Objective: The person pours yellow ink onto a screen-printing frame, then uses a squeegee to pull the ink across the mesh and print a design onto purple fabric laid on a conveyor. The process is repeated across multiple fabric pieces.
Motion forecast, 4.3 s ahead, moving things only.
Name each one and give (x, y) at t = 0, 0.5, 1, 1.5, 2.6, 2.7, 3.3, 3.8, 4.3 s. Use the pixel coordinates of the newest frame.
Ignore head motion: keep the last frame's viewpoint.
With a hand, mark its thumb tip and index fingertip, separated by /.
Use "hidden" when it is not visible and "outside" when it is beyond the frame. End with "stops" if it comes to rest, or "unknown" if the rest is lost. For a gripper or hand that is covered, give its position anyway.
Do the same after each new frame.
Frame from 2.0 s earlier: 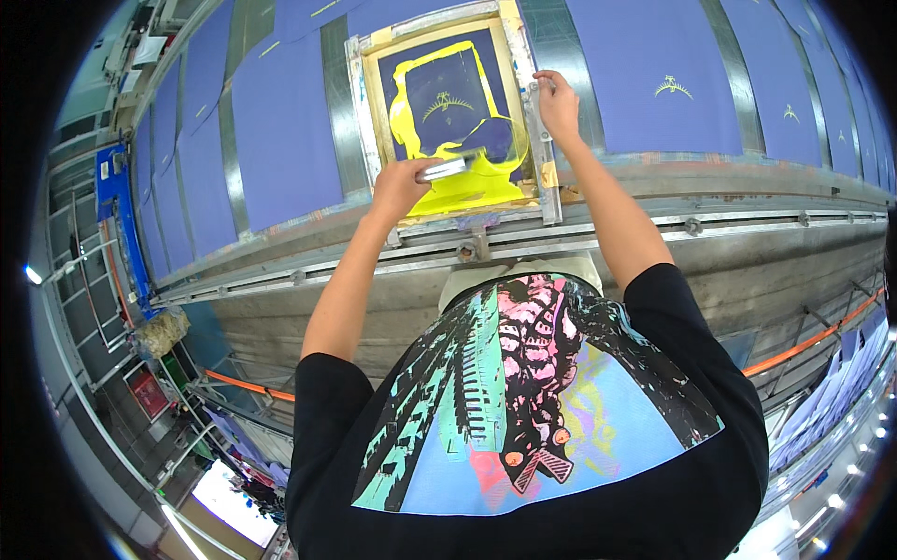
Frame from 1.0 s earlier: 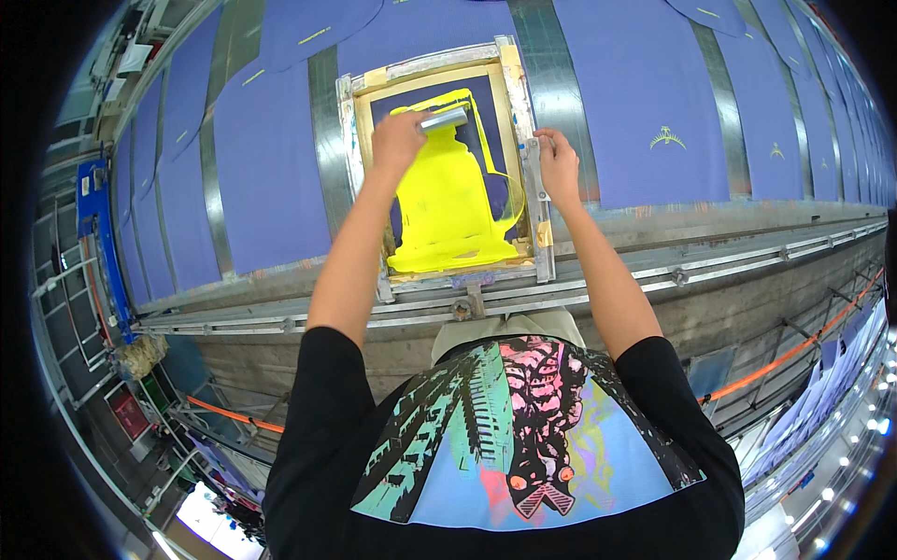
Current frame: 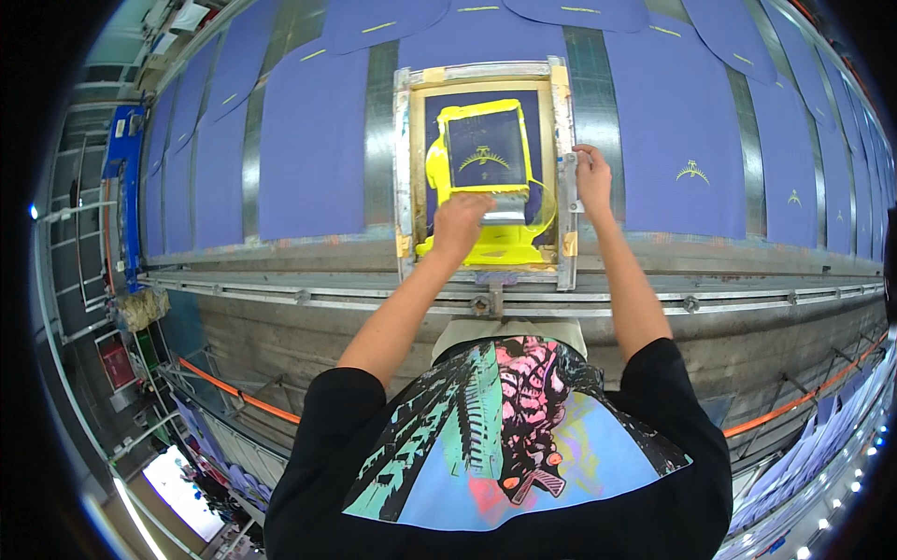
screen-printing frame: (485, 172) (372, 176) (320, 189) (327, 190) (338, 190) (337, 189) (251, 206) stops
metal-handled squeegee: (491, 207) (377, 221) (319, 253) (322, 147) (332, 216) (329, 226) (253, 240) (249, 256) (248, 197)
left hand: (476, 211)/(492, 202) (369, 241)/(377, 218) (315, 270)/(318, 248) (309, 163)/(319, 149) (322, 221)/(332, 209) (322, 236)/(330, 221) (251, 252)/(252, 235) (247, 265)/(248, 249) (240, 204)/(246, 194)
right hand: (580, 153)/(575, 149) (456, 146)/(454, 143) (384, 166)/(385, 163) (392, 166)/(394, 163) (405, 166)/(404, 162) (403, 161)/(402, 159) (289, 185)/(291, 182) (283, 191)/(286, 188) (283, 192)/(286, 190)

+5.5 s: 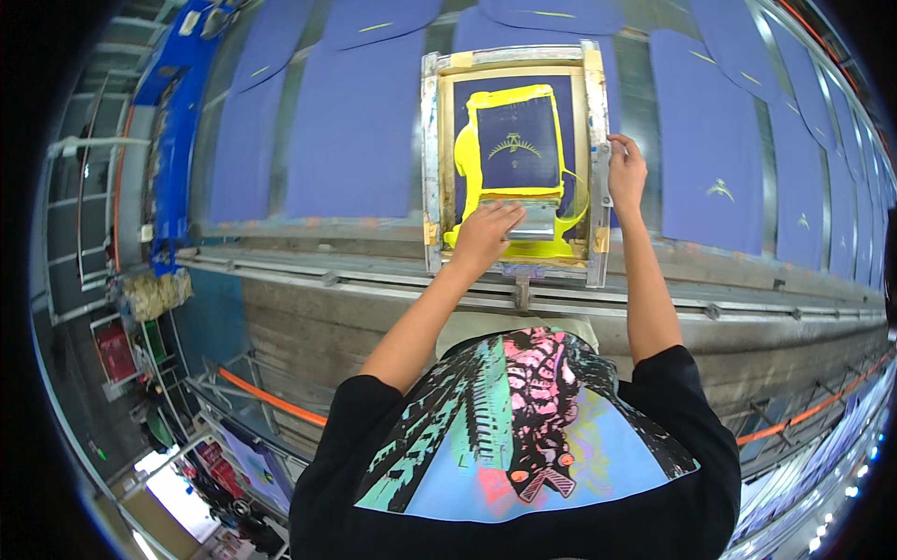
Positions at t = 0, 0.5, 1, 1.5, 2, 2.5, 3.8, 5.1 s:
screen-printing frame: (516, 160) (473, 171) (445, 169) (434, 166) stops
metal-handled squeegee: (520, 218) (475, 228) (442, 193) (434, 187) (434, 119) (431, 213) (433, 119) (428, 178)
left hand: (502, 239)/(520, 212) (460, 243)/(477, 222) (427, 206)/(443, 187) (419, 187)/(435, 179) (414, 127)/(430, 115) (418, 227)/(433, 208) (410, 136)/(423, 121) (411, 181)/(428, 167)
right hand: (614, 144)/(609, 140) (570, 166)/(565, 162) (542, 159)/(539, 156) (527, 159)/(524, 156) (520, 156)/(517, 154) (528, 144)/(525, 142) (521, 167)/(518, 164) (522, 161)/(520, 157)

